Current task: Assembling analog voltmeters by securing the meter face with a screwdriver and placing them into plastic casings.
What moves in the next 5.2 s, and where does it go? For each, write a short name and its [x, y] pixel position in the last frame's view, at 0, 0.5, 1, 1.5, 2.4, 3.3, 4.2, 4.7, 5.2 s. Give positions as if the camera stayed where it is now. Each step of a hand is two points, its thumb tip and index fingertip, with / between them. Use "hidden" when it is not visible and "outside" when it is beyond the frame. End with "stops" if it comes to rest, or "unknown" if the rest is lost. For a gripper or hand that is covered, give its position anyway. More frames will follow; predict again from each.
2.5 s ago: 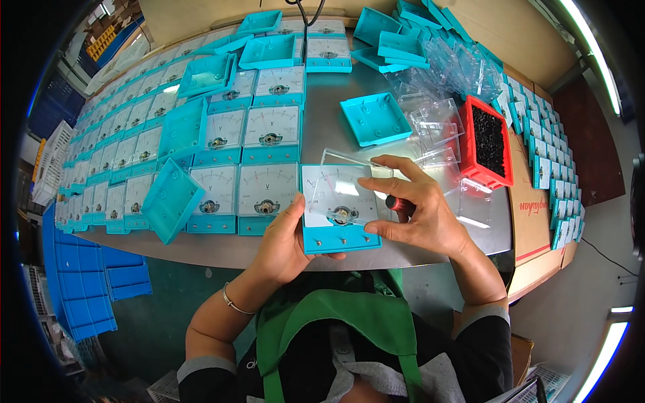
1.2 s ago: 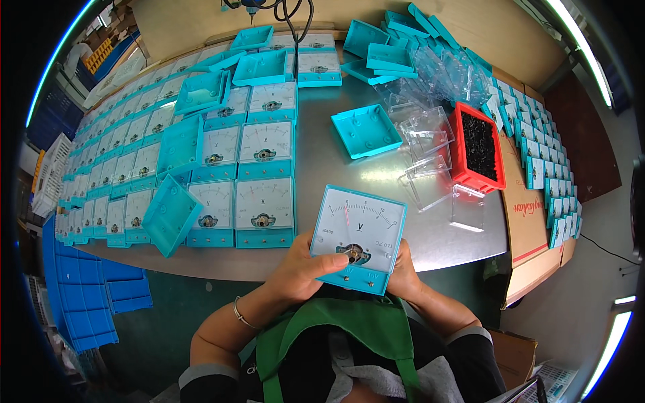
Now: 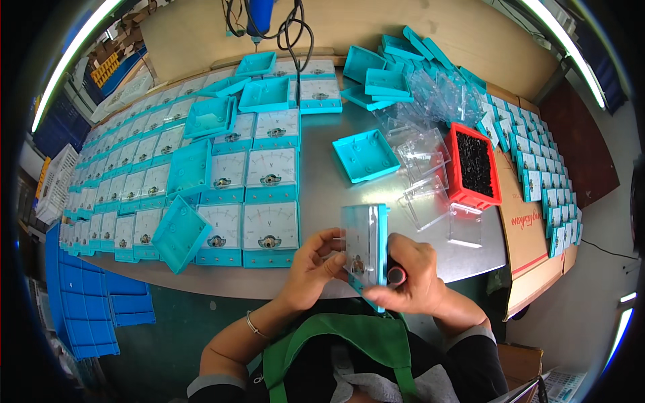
teal voltmeter with white dial: [371, 254] [326, 253] [337, 266] [333, 268] [343, 256] [346, 174] [326, 132] stops
clear plastic cover: [357, 245] [311, 248] [320, 261] [319, 262] [332, 249] [347, 164] [326, 125] stops
teal plastic casing: [366, 156] [366, 156] [361, 171] [340, 201] [356, 246] [357, 196] [328, 150] [328, 150] hidden
red-handled screwdriver: [396, 276] [369, 260] [408, 207] [399, 223] [380, 257] [460, 193] [416, 261] [402, 229] [404, 229]
teal voltmeter with white dial: hidden hidden hidden hidden hidden [503, 134] [404, 199] [359, 240] [383, 247]
left hand: [340, 257]/[339, 231] [337, 272]/[296, 206] [340, 292]/[326, 219] [340, 297]/[332, 216] [355, 280]/[329, 207] [331, 199]/[350, 167] [362, 202]/[385, 200] [348, 250]/[354, 239] [362, 266]/[362, 252]
right hand: [365, 279]/[385, 264] [359, 278]/[350, 258] [389, 186]/[388, 191] [360, 233]/[353, 186] [368, 288]/[361, 222] [443, 187]/[439, 185] [417, 248]/[406, 231] [414, 226]/[406, 207] [413, 213]/[404, 205]

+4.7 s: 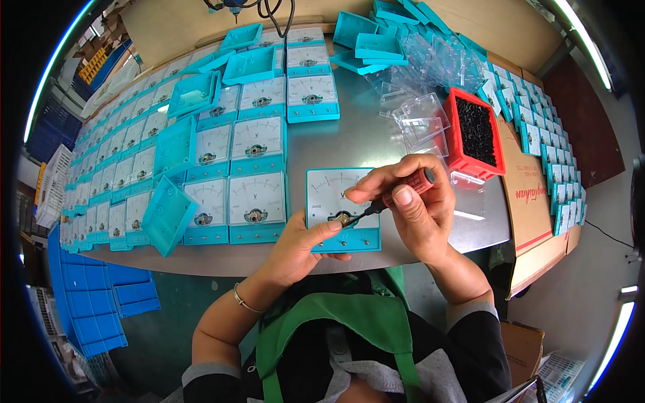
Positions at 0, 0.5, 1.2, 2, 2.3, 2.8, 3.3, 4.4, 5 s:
red-handled screwdriver: [393, 196] [398, 197] [414, 166] [486, 147] [491, 150] [387, 218] [385, 211] [404, 185] [419, 186]
teal voltmeter with white dial: [343, 210] [373, 216] [346, 205] [349, 194] [345, 198] [324, 209] [331, 202] [320, 207] [321, 206]
left hand: [338, 222]/[345, 209] [354, 238]/[355, 223] [326, 228]/[330, 207] [320, 218]/[321, 199] [320, 224]/[322, 204] [313, 231]/[316, 212] [316, 230]/[318, 212] [311, 234]/[314, 216] unknown
right hand: [406, 193]/[398, 171] [407, 179]/[398, 170] [398, 181]/[397, 176] [472, 138]/[471, 133] [479, 141]/[479, 139] [383, 219]/[380, 214] [379, 210]/[380, 206] [391, 177]/[388, 169] [400, 182]/[401, 180]

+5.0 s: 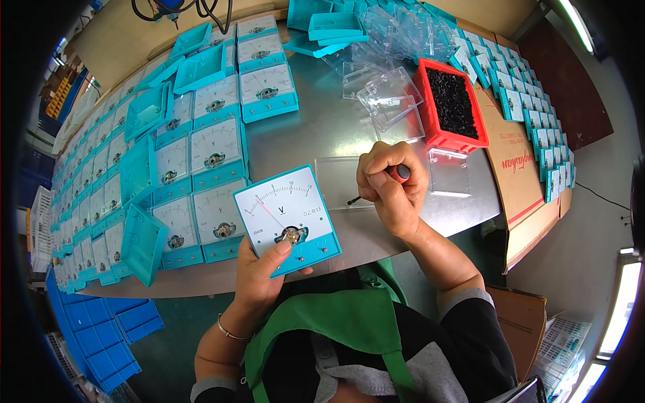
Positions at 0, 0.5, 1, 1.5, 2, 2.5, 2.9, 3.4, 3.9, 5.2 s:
red-handled screwdriver: [393, 175] [376, 194] [377, 186] [381, 189] [341, 205] [345, 226] [367, 228] [370, 188] [366, 194] [363, 203]
teal voltmeter with white dial: [285, 222] [286, 224] [283, 218] [291, 218] [297, 218] [304, 224] [325, 224] [329, 217] stops
clear plastic cover: [341, 182] [341, 182] [341, 182] [359, 177] [299, 198] [308, 209] [327, 208] stops
right hand: [371, 173]/[372, 171] [353, 190]/[352, 185] [353, 174]/[360, 168] [371, 206]/[364, 169] [324, 241]/[307, 193] [333, 250]/[315, 212] [349, 250]/[336, 208] [352, 172]/[346, 148] [349, 187]/[349, 178] [339, 204]/[349, 201]

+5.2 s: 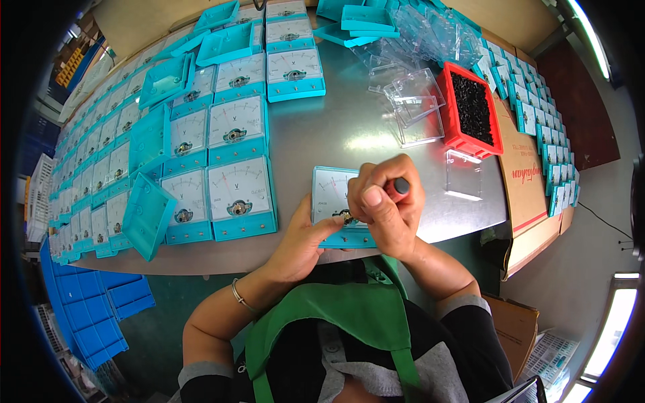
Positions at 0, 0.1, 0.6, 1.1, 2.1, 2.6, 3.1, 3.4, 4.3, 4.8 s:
red-handled screwdriver: [391, 192] [405, 198] hidden hidden hidden [399, 107] [390, 187] [390, 192] [390, 214] [379, 172]
teal voltmeter with white dial: [345, 208] [345, 209] [336, 212] [336, 212] [322, 198] [315, 207] [309, 222] [317, 212] [334, 203] [328, 194]
clear plastic cover: [341, 195] [344, 197] [338, 198] [336, 198] [305, 191] [292, 206] [286, 217] [300, 205] [324, 196] [331, 182]
teal plastic casing: [368, 19] [368, 19] [368, 19] [368, 19] [364, 16] [382, 158] [369, 157] [361, 179] [348, 191] [342, 234]
left hand: [340, 218]/[340, 194] [332, 221]/[336, 196] [318, 232]/[322, 188] [317, 230]/[323, 190] [327, 217]/[304, 151] [322, 236]/[303, 159] [310, 241]/[292, 164] [322, 226]/[304, 159] [355, 247]/[319, 154] [330, 242]/[354, 203]
right hand: [368, 191]/[376, 189] [415, 184]/[413, 181] [345, 237]/[339, 229] [342, 243]/[339, 233] [375, 38]/[372, 28] [387, 129]/[378, 124] [371, 196]/[373, 151] [383, 194]/[358, 160] [364, 252]/[367, 172] [354, 167]/[351, 163]

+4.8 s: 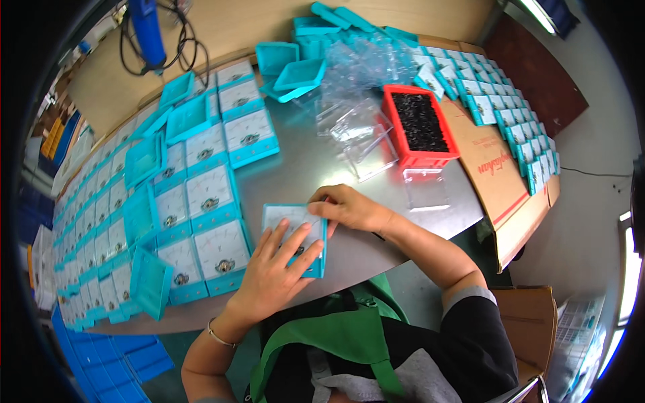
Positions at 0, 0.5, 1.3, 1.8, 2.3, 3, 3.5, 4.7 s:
red-handled screwdriver: [338, 210] [455, 112] [417, 160] [366, 220] [356, 231] [351, 216] [411, 227] [422, 154]
teal voltmeter with white dial: [294, 240] [262, 180] stops
clear plastic cover: [293, 230] [258, 171] stops
teal plastic casing: [314, 272] [275, 203] [268, 207] hidden hidden hidden hidden hidden
teal voltmeter with white dial: [428, 81] [428, 81] [443, 82] [304, 219] [317, 251] [329, 252] [307, 248] [304, 254]
clear plastic cover: [426, 189] [426, 189] [426, 189] [426, 189] [426, 189] [426, 189] [415, 197] [358, 217]
left hand: [309, 280]/[319, 243] [262, 217]/[269, 176] [296, 267]/[297, 242] [295, 231]/[319, 219] [317, 265]/[321, 247] [329, 270]/[328, 255] [312, 268]/[311, 250] [308, 272]/[306, 252]
right hand: [312, 211]/[313, 207] [442, 109]/[446, 99] [449, 96]/[453, 92] [360, 231]/[348, 211] [369, 212]/[360, 200] [344, 192]/[343, 193] [400, 224]/[406, 218] [410, 163]/[408, 158]

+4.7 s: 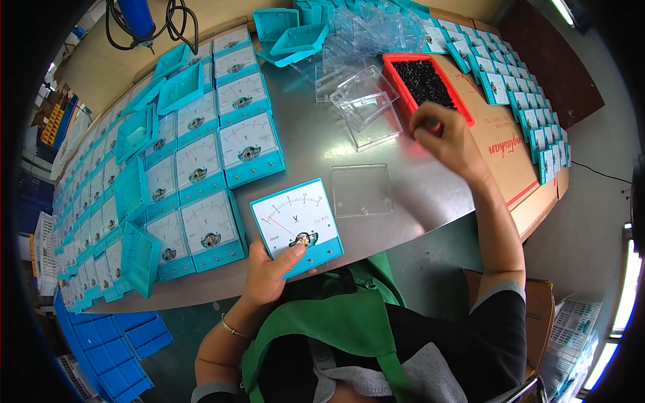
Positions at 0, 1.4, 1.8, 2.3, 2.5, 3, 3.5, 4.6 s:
red-handled screwdriver: [433, 126] [404, 180] [404, 185] [401, 187] [408, 192] [386, 202] [401, 194] [368, 212]
teal voltmeter with white dial: [296, 228] [305, 226] [307, 224] [329, 206] [329, 202] [328, 204] [309, 213] [309, 225]
clear plastic cover: [362, 190] [362, 190] [362, 190] [362, 190] [362, 190] [362, 190] [362, 190] [309, 210]
left hand: [300, 247]/[300, 226] [306, 244]/[310, 227] [308, 242]/[311, 225] [307, 213]/[325, 210] [305, 210]/[324, 208] [306, 210]/[324, 208] [293, 229]/[310, 218] [263, 222]/[302, 213]
right hand: [420, 135]/[417, 130] [374, 180]/[369, 169] [383, 177]/[375, 169] [381, 194]/[376, 190] [383, 195]/[379, 193] [380, 193]/[366, 179] [371, 194]/[366, 203] [344, 244]/[327, 197]

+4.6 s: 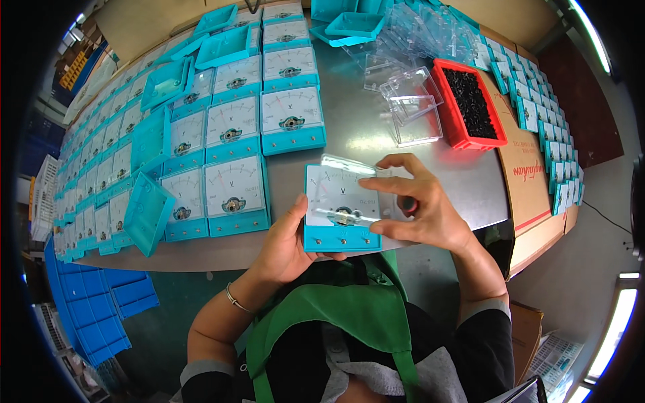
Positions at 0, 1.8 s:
red-handled screwdriver: [407, 205] [431, 190]
left hand: [296, 195]/[336, 195] [338, 214]/[342, 193]
right hand: [377, 232]/[369, 183] [404, 181]/[403, 182]

